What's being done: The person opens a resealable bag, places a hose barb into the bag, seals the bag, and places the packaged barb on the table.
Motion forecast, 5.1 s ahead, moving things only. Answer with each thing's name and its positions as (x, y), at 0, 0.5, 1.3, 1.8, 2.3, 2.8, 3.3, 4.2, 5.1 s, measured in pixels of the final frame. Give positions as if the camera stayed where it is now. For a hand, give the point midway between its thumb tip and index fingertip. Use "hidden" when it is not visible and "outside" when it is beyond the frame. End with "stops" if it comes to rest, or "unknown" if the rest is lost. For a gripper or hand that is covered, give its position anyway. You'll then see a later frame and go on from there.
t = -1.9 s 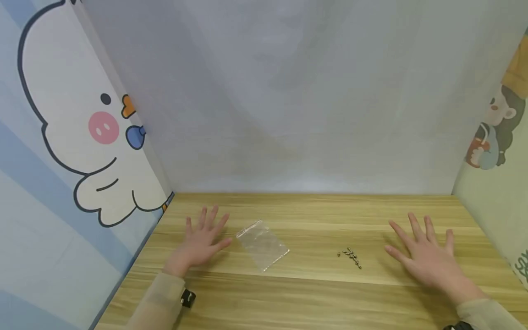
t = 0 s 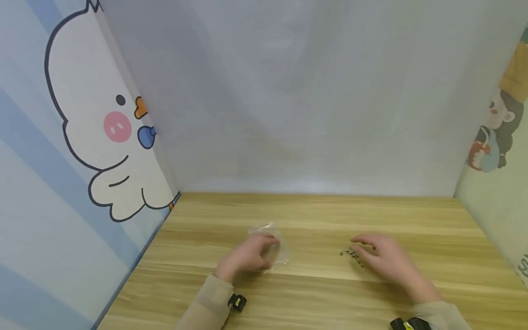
clear resealable plastic bag: (273, 244) (282, 250) (294, 260) (295, 261) (298, 259) (299, 259) (301, 257) stops
left hand: (271, 248) (277, 252) (291, 256) (291, 254) (288, 251) (288, 248) (291, 252) (290, 248) (305, 247)
right hand: (343, 238) (326, 242) (307, 243) (308, 250) (311, 247) (312, 248) (315, 253) (311, 256) (311, 250)

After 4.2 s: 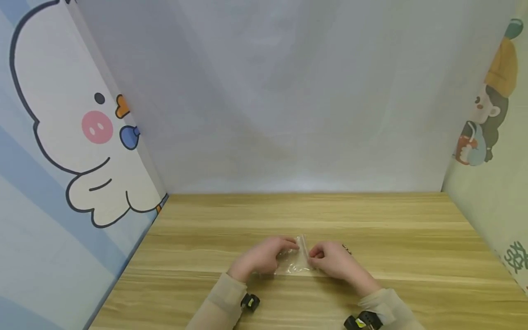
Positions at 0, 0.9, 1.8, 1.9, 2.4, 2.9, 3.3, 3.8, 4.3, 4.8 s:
left hand: (282, 248) (297, 246) stops

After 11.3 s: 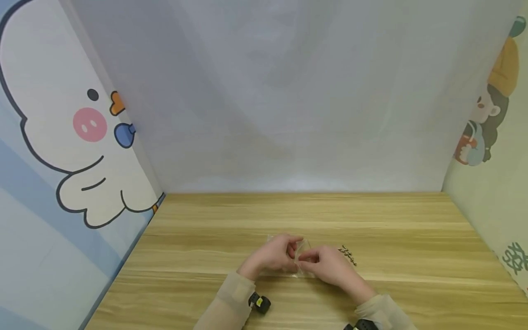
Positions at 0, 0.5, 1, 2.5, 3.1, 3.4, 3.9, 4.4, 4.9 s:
right hand: (292, 257) (293, 257) (294, 258) (299, 255) (308, 246) (327, 239) (349, 253) (349, 260) (347, 260)

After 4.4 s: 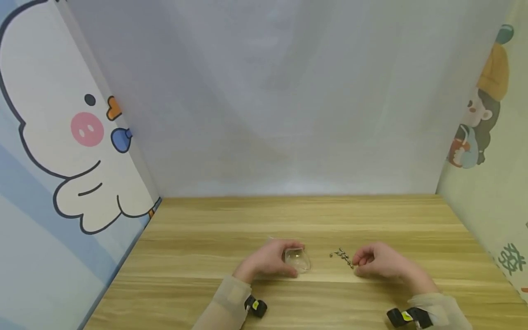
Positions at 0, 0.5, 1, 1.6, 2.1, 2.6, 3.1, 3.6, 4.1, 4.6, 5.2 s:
right hand: (347, 263) (346, 263) (344, 263) (344, 262) (346, 262) (346, 260) (344, 259) (339, 257) (323, 256) (307, 254) (300, 252)

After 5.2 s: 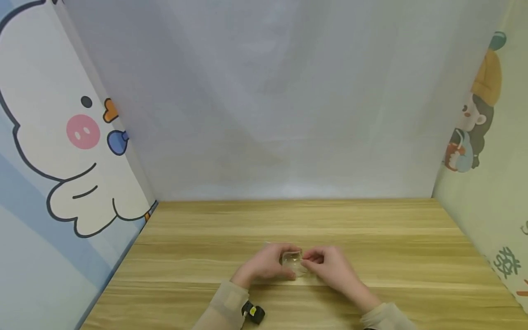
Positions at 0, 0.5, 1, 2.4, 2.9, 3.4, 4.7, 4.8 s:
right hand: (297, 255) (296, 257) (297, 258) (295, 256) (295, 255) (297, 254) (331, 248) (334, 250)

